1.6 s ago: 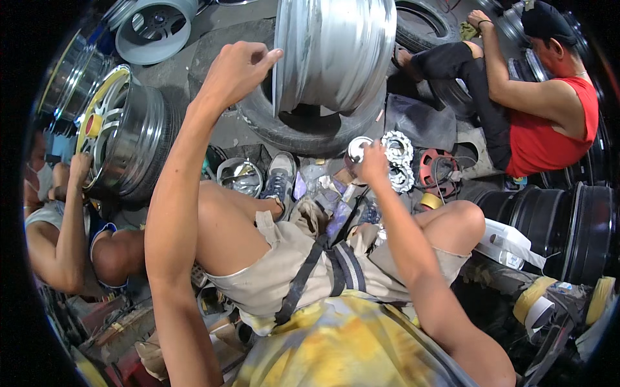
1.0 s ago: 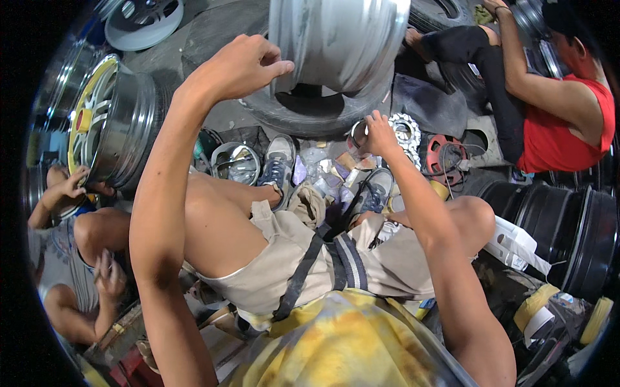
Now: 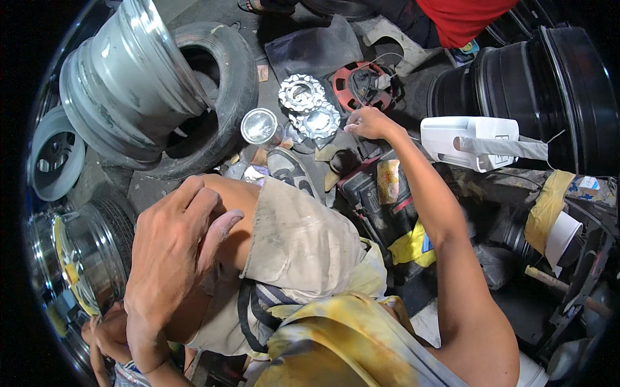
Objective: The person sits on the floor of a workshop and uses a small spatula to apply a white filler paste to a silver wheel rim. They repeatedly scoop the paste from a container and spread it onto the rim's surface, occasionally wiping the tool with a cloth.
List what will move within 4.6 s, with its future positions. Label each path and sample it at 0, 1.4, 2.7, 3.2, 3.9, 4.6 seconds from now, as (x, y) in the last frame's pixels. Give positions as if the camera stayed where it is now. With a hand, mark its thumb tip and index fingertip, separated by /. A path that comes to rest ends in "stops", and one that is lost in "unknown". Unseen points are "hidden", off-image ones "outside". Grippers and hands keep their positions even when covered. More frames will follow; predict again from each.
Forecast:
metal can of white filler: (263, 129) (263, 129) (263, 129) (263, 129) (266, 127) (274, 143)
round metal can lid: (259, 126) (259, 126) (259, 126) (259, 126) (262, 122) (268, 138)
small spatula with yellow taped handle: hidden hidden (285, 194) (258, 175) (281, 132) (288, 142)
left hand: (227, 217)/(210, 215) (263, 197)/(250, 186) (277, 222)/(278, 222) (262, 179)/(262, 185) (272, 142)/(260, 128) (281, 155)/(252, 132)
right hand: (345, 131)/(348, 126) (341, 155)/(335, 150) (293, 200)/(290, 188) (281, 181)/(286, 181) (297, 123)/(299, 128) (295, 133)/(295, 138)

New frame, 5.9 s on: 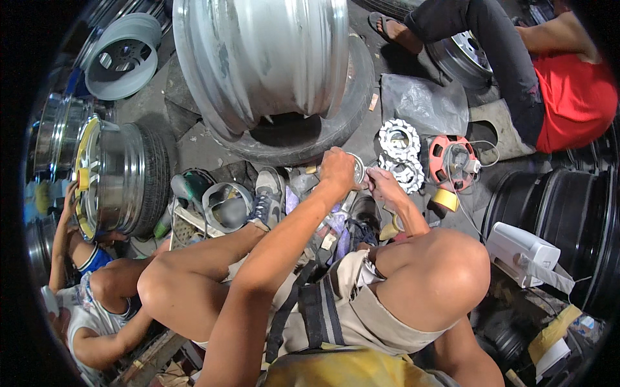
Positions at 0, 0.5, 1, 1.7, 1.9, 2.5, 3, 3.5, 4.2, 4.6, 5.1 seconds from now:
metal can of white filler: (355, 174) (352, 173) (352, 178) (365, 157) stops
round metal can lid: (354, 168) (351, 165) (340, 161) (332, 179) (333, 174) stops
small spatula with yellow taped handle: hidden hidden hidden hidden hidden hidden hidden hidden (374, 149) (380, 151) (384, 163)
small yellowish card: hidden hidden hidden hidden hidden hidden hidden (338, 199) (334, 189) (338, 168) (358, 164)
left hand: (358, 189)/(340, 162) (356, 183)/(339, 158) (348, 178)/(338, 148) (312, 169)/(329, 179) (316, 180)/(319, 182) (346, 219)/(342, 225) (364, 192)/(363, 205) (339, 200)/(339, 197) (327, 188)/(324, 181) (330, 167)/(330, 167) (348, 159)/(352, 157)
right hand: (368, 169)/(366, 179) (369, 168)/(366, 179) (349, 198)/(365, 155) (365, 173)/(382, 134) (366, 171)/(388, 137) (397, 210)/(397, 210) (375, 197)/(377, 190) (368, 204)/(367, 198) (375, 149)/(374, 144) (387, 149)/(388, 150) (388, 164)/(386, 163)

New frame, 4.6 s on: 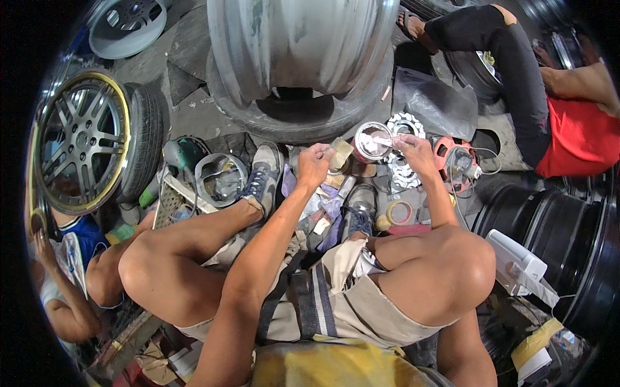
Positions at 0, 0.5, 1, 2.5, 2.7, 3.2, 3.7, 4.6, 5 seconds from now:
small spatula with yellow taped handle: (386, 141) (390, 155) (370, 171) hidden hidden (416, 236) (411, 238) (454, 243) (429, 268)
small yellowish card: (340, 153) (362, 151) (359, 150) (317, 177) (315, 174) hidden hidden hidden hidden
red toolbox with black lid: (409, 229) (409, 229) (409, 229) (409, 229) (413, 244) (420, 274) (418, 280) (417, 276) (419, 282)
left hand: (333, 150)/(332, 150) (353, 144)/(357, 143) (347, 146)/(348, 151) (303, 192)/(306, 184) (309, 176)/(308, 168) (453, 208)/(437, 199) (392, 289)/(389, 275) (422, 303)/(424, 286) (430, 296)/(426, 291)
right hand: (393, 141)/(393, 142) (394, 156)/(392, 154) (374, 186)/(369, 168) (412, 250)/(421, 238) (407, 253)/(416, 240) (406, 243)/(417, 235) (404, 245)/(411, 233) (442, 248)/(446, 239) (436, 273)/(430, 270)

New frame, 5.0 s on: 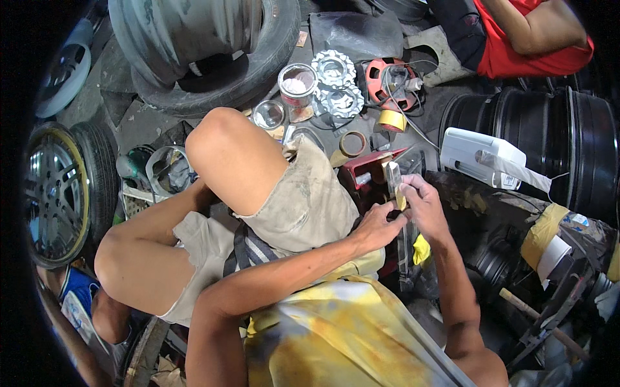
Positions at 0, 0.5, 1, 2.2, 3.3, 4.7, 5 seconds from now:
small spatula with yellow taped handle: (395, 186) (398, 187) (406, 198) (402, 195) (452, 20) (276, 19) (323, 27)
white hardener tube with orange nozzle: (363, 178) (363, 178) (363, 178) (364, 187) hidden (254, 105) (279, 104)
red toolbox with black lid: (385, 198) (389, 194) (386, 187) (391, 190) (409, 212) hidden hidden
left hand: (407, 215)/(402, 212) (403, 206)/(401, 218) (410, 218)/(408, 233) (408, 216)/(406, 232) (431, 56)/(405, 50) (262, 50)/(246, 74) (304, 65)/(288, 93)
right hand: (403, 187)/(396, 187) (376, 250)/(374, 248) (364, 224)/(364, 218) (358, 204)/(358, 197) (414, 111)/(418, 89) (324, 44)/(312, 50) (314, 37)/(292, 44)

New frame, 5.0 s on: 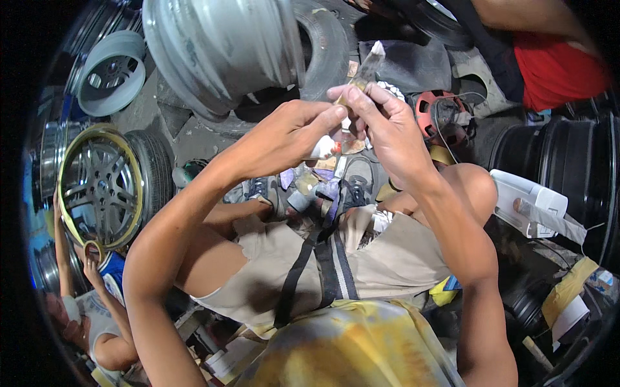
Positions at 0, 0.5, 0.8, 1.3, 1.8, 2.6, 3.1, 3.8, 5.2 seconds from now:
small spatula with yellow taped handle: (361, 75) (399, 64) (381, 59) (373, 80) (363, 92) (364, 99) (368, 103) (364, 104) (517, 135)
brown cardboard scrap: (355, 146) hidden hidden hidden (328, 90) (328, 92) (329, 96) (327, 96) (439, 86)
white hardener tube with orange nozzle: (325, 148) (317, 144) (313, 142) (307, 139) (299, 111) (315, 100) (315, 104) (314, 105) (268, 41)
left hand: (344, 116)/(332, 139) (318, 167)/(311, 158) (321, 169)/(321, 168) (304, 147)/(322, 130) (307, 123)/(311, 95) (303, 108)/(293, 101) (305, 113)/(296, 104) (303, 119)/(289, 109) (326, 73)/(306, 81)
right hand: (352, 88)/(334, 92) (400, 60)/(372, 73) (383, 66)/(360, 82) (363, 84)/(360, 98) (342, 97)/(350, 100) (339, 106)/(342, 123) (339, 110)/(348, 135) (336, 111)/(343, 131) (480, 120)/(464, 131)

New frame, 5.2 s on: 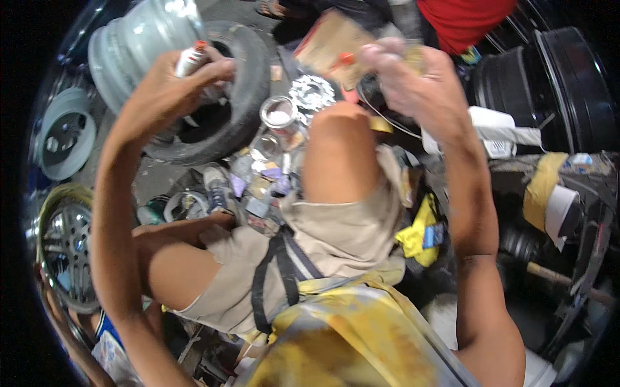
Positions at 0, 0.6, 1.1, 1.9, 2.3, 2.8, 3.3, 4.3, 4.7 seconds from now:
small spatula with yellow taped handle: (412, 58) (407, 191) (437, 176) (407, 185) (374, 136) (312, 90) (325, 84) (310, 114) (313, 95)
brown cardboard scrap: (335, 50) (387, 201) (406, 178) (381, 195) stops
white hardener tube with orange nozzle: (190, 60) (181, 135) (165, 128) (161, 128) (202, 104) (259, 123) (231, 107) (241, 126) (257, 117)
small black tube cap: hidden hidden hidden hidden hidden (293, 101) (284, 106) (265, 119) (278, 111)
left hand: (234, 68)/(223, 81) (191, 145)/(192, 130) (172, 139)/(174, 121) (169, 137)/(170, 123) (216, 122)/(216, 104) (283, 127)/(272, 105) (259, 105)/(261, 96) (243, 139)/(226, 124) (245, 134)/(233, 119)
right hand: (368, 57)/(362, 75) (397, 201)/(403, 204) (426, 186)/(430, 179) (400, 193)/(408, 190) (386, 146)/(379, 159) (333, 77)/(307, 92) (331, 81)/(309, 85) (280, 139)/(268, 97) (278, 117)/(284, 108)

